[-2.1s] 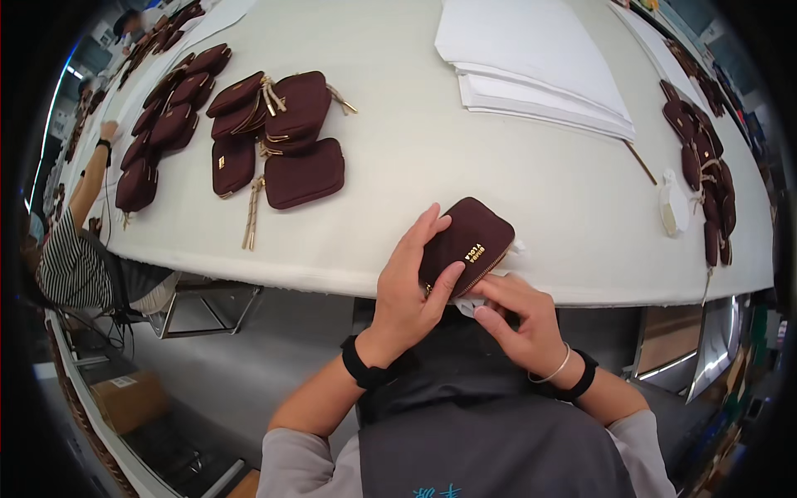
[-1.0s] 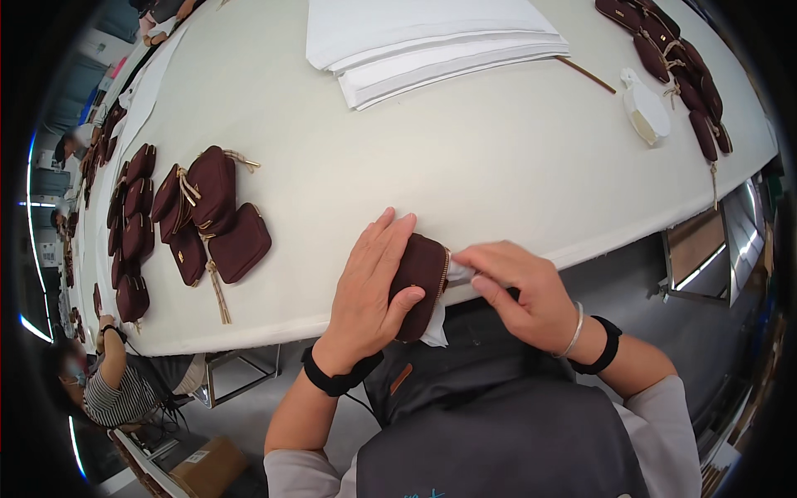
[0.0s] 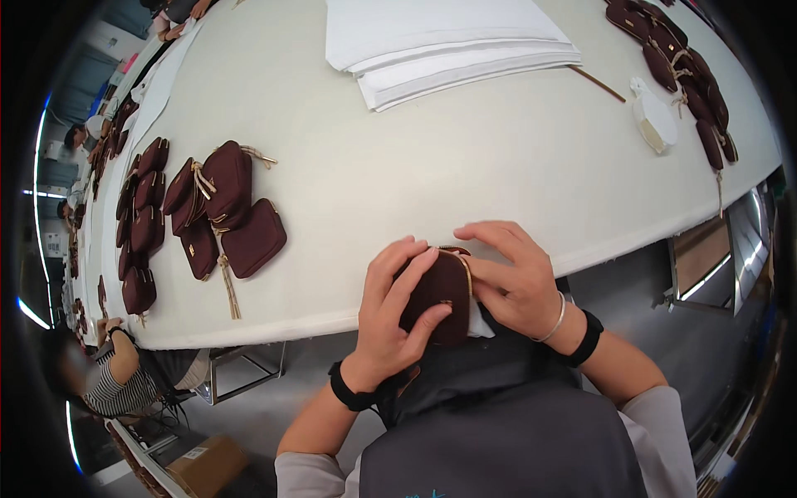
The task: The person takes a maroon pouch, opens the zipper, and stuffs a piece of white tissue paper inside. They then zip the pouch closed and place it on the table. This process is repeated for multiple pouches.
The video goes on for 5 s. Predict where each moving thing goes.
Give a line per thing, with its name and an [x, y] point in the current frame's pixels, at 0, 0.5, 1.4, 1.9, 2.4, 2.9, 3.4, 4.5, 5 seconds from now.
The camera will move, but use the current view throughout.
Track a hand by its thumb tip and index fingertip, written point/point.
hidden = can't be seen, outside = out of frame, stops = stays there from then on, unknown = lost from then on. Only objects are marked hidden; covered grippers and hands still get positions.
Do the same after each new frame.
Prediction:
maroon zip pouch with gold logo: [441, 296] [448, 335] [430, 259] [473, 317] [485, 356] [485, 391] [437, 286] [405, 235] [411, 262]
thin brown wooden stick: [598, 83] [598, 83] [598, 83] [598, 83] [598, 83] [598, 83] [598, 83] [526, 225] [512, 286]
crumpled white tissue paper: [479, 321] [467, 322] [464, 239] [472, 268] [491, 314] [482, 373] [425, 242] hidden hidden
left hand: [448, 305]/[436, 253] [463, 362]/[433, 284] [374, 243]/[389, 216] [440, 329]/[437, 307] [448, 364]/[447, 343] [447, 405]/[457, 388] [392, 246]/[400, 256] [463, 313]/[389, 213] [463, 318]/[439, 251]
right hand: [471, 278]/[457, 255] [476, 325]/[454, 299] [446, 258]/[436, 228] [486, 268]/[477, 261] [528, 318]/[515, 318] [521, 394]/[504, 385] [493, 293]/[470, 268] [602, 239]/[597, 239] [563, 287]/[557, 293]

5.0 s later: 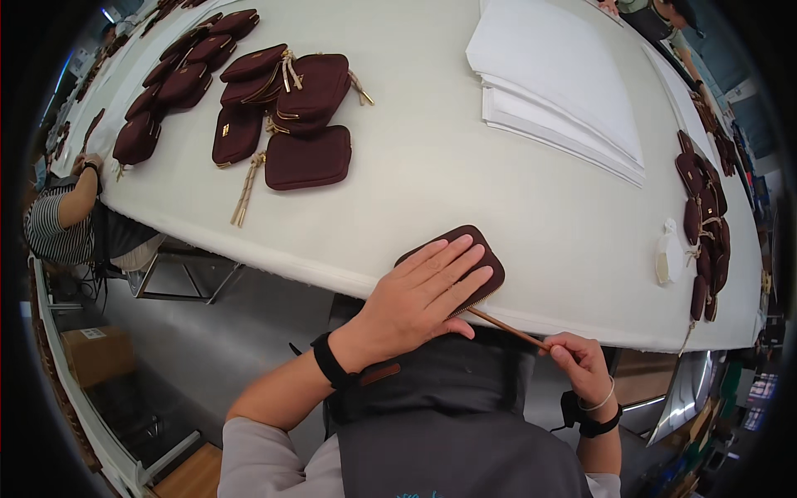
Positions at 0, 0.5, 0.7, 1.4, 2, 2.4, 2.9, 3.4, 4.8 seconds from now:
maroon zip pouch with gold logo: [456, 265] [460, 276] [461, 278] [454, 273] [450, 270] [445, 263] [441, 262] [444, 257] [415, 247]
thin brown wooden stick: [508, 329] [521, 338] [526, 342] [509, 352] [516, 345] [504, 337] [493, 334] [505, 314] [599, 230]
left hand: [474, 335]/[487, 269] [493, 326]/[497, 282] [498, 326]/[498, 285] [495, 327]/[493, 286] [493, 325]/[489, 285] [488, 311]/[484, 276] [485, 306]/[482, 274] [480, 330]/[492, 253] [382, 247]/[383, 191]
right hand: [552, 348]/[542, 351] [542, 350]/[533, 344] [536, 350]/[529, 345] [519, 362]/[506, 365] [530, 357]/[522, 346] [527, 353]/[518, 350] [518, 350]/[509, 346] [543, 350]/[533, 347] [628, 285]/[633, 264]

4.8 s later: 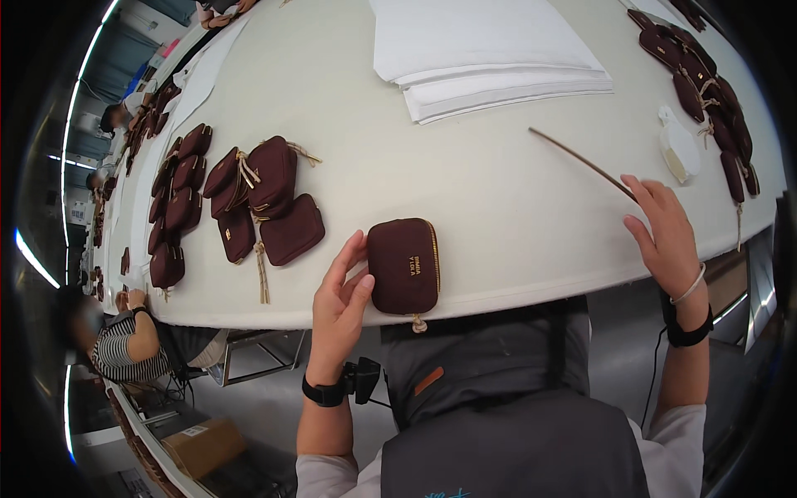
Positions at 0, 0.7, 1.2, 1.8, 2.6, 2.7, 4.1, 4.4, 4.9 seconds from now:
maroon zip pouch with gold logo: [403, 265] [501, 279] [491, 276] [473, 279] [485, 296] [486, 296] [485, 299] [487, 294] [487, 303]
thin brown wooden stick: [583, 162] [635, 165] stops
white tissue paper sheet: [479, 31] [479, 31] [479, 31] [479, 31] [455, 21] [454, 18] [452, 16] [451, 16] [464, 87]
left hand: [373, 278]/[357, 232] [500, 327]/[462, 244] [483, 324]/[452, 253] [458, 252]/[450, 241] [470, 270]/[463, 265] [469, 271]/[463, 265] [471, 273]/[463, 268] [472, 268]/[460, 265] [479, 281]/[470, 273]
right hand: [633, 206]/[629, 182] [515, 252]/[502, 241] [510, 253]/[500, 237] [469, 255]/[469, 239] [482, 49]/[474, 49] [481, 48]/[474, 48] [475, 39]/[475, 43] [482, 38]/[482, 45] [498, 179]/[500, 174]

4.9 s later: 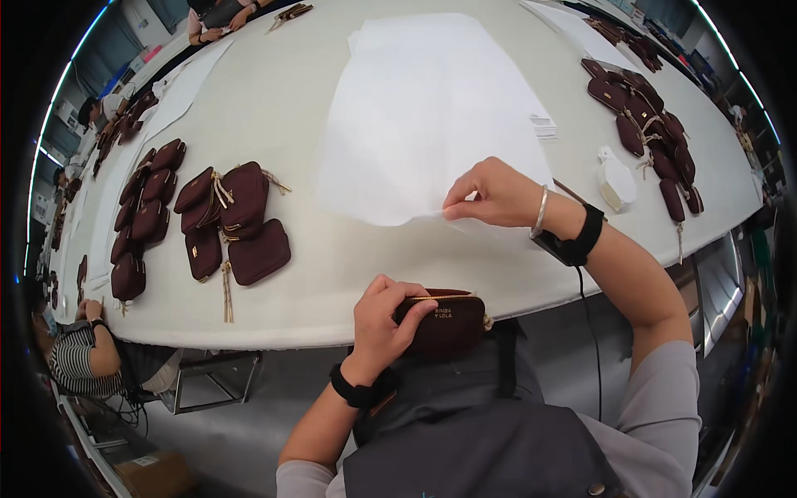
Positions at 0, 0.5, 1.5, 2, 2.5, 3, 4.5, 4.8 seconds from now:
maroon zip pouch with gold logo: [442, 321] [448, 325] [453, 318] [458, 329] [441, 395] [445, 397] [435, 304] [425, 302]
white tissue paper sheet: [430, 131] [439, 160] [446, 155] [436, 149] [440, 255] [450, 251] [409, 183] [408, 180]
white tissue paper sheet: [430, 139] [439, 168] [349, 242] stops
left hand: [435, 302]/[426, 294] [439, 291]/[431, 280] [446, 286]/[439, 283] [459, 320]/[444, 312] [447, 391]/[431, 364] [426, 400]/[419, 385] [406, 301]/[399, 298] [391, 284]/[390, 288]
right hand: [453, 212]/[455, 208] [457, 231]/[455, 232] [460, 189]/[461, 191] [438, 224]/[435, 227] [464, 367]/[440, 371] [452, 370]/[437, 378] [439, 305]/[419, 300] [430, 305]/[406, 298]

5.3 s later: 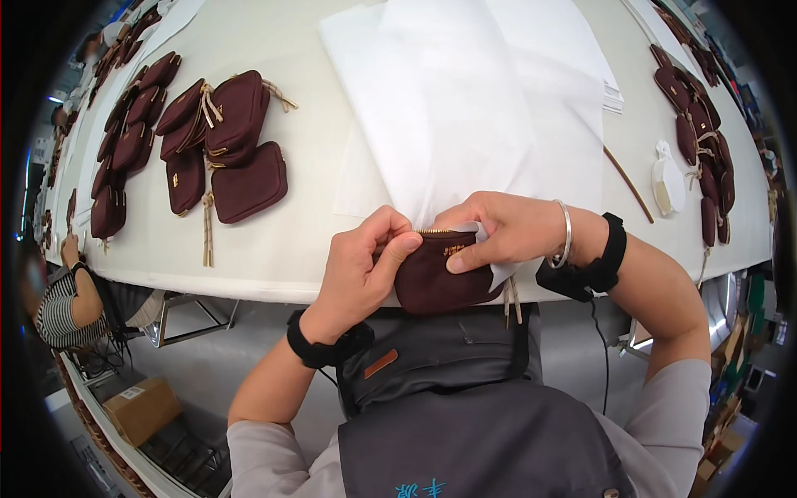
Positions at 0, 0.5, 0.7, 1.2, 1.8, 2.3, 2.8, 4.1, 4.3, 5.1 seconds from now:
maroon zip pouch with gold logo: [446, 271] [432, 275] [434, 267] [451, 272] [461, 304] [462, 307] [462, 314] [470, 283] [472, 289] [483, 321]
white tissue paper sheet: [455, 112] [478, 122] [478, 121] [485, 136] [504, 144] [505, 155] [522, 179] [513, 156] [479, 144] [481, 169]
left hand: [416, 237]/[406, 245] [435, 235]/[422, 218] [420, 234]/[413, 219] [469, 279]/[456, 240] [477, 277]/[472, 267] [477, 278]/[467, 268] [486, 297]/[471, 283] [438, 246]/[427, 246] [440, 261]/[427, 257] [440, 316]/[466, 269]
right hand: [455, 273]/[419, 263] [451, 283]/[425, 265] [467, 245]/[454, 208] [512, 214]/[510, 210] [492, 281]/[476, 269] [494, 294]/[478, 274] [503, 302]/[475, 295] [497, 256]/[502, 283] [499, 269]/[510, 267] [508, 316]/[503, 284]

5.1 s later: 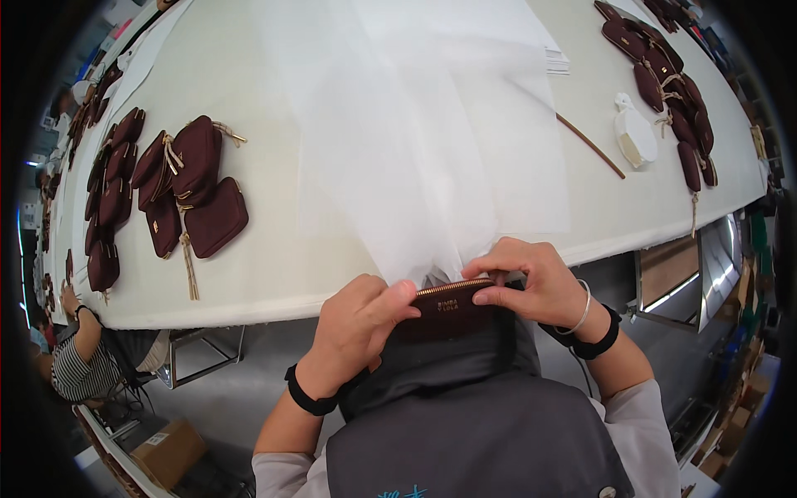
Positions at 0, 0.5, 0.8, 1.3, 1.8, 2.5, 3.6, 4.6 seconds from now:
maroon zip pouch with gold logo: [448, 311] [454, 365] [452, 368] [453, 371] [459, 381] [452, 378] stops
white tissue paper sheet: [417, 162] [365, 212] [377, 226] [369, 252] [456, 236] [432, 247] [494, 254] [450, 287]
left hand: [409, 313]/[413, 262] [417, 370]/[414, 343] [418, 367]/[419, 349] [414, 373]/[417, 360] [420, 376]/[417, 343] [429, 389]/[429, 363] [425, 369]/[418, 323] [436, 376]/[429, 345]
right hand: [476, 302]/[464, 270] [490, 356]/[483, 331] [493, 359]/[479, 324] [481, 319]/[457, 301] [490, 382]/[478, 357] [472, 322]/[455, 262] [492, 370]/[486, 337] [485, 370]/[479, 336]

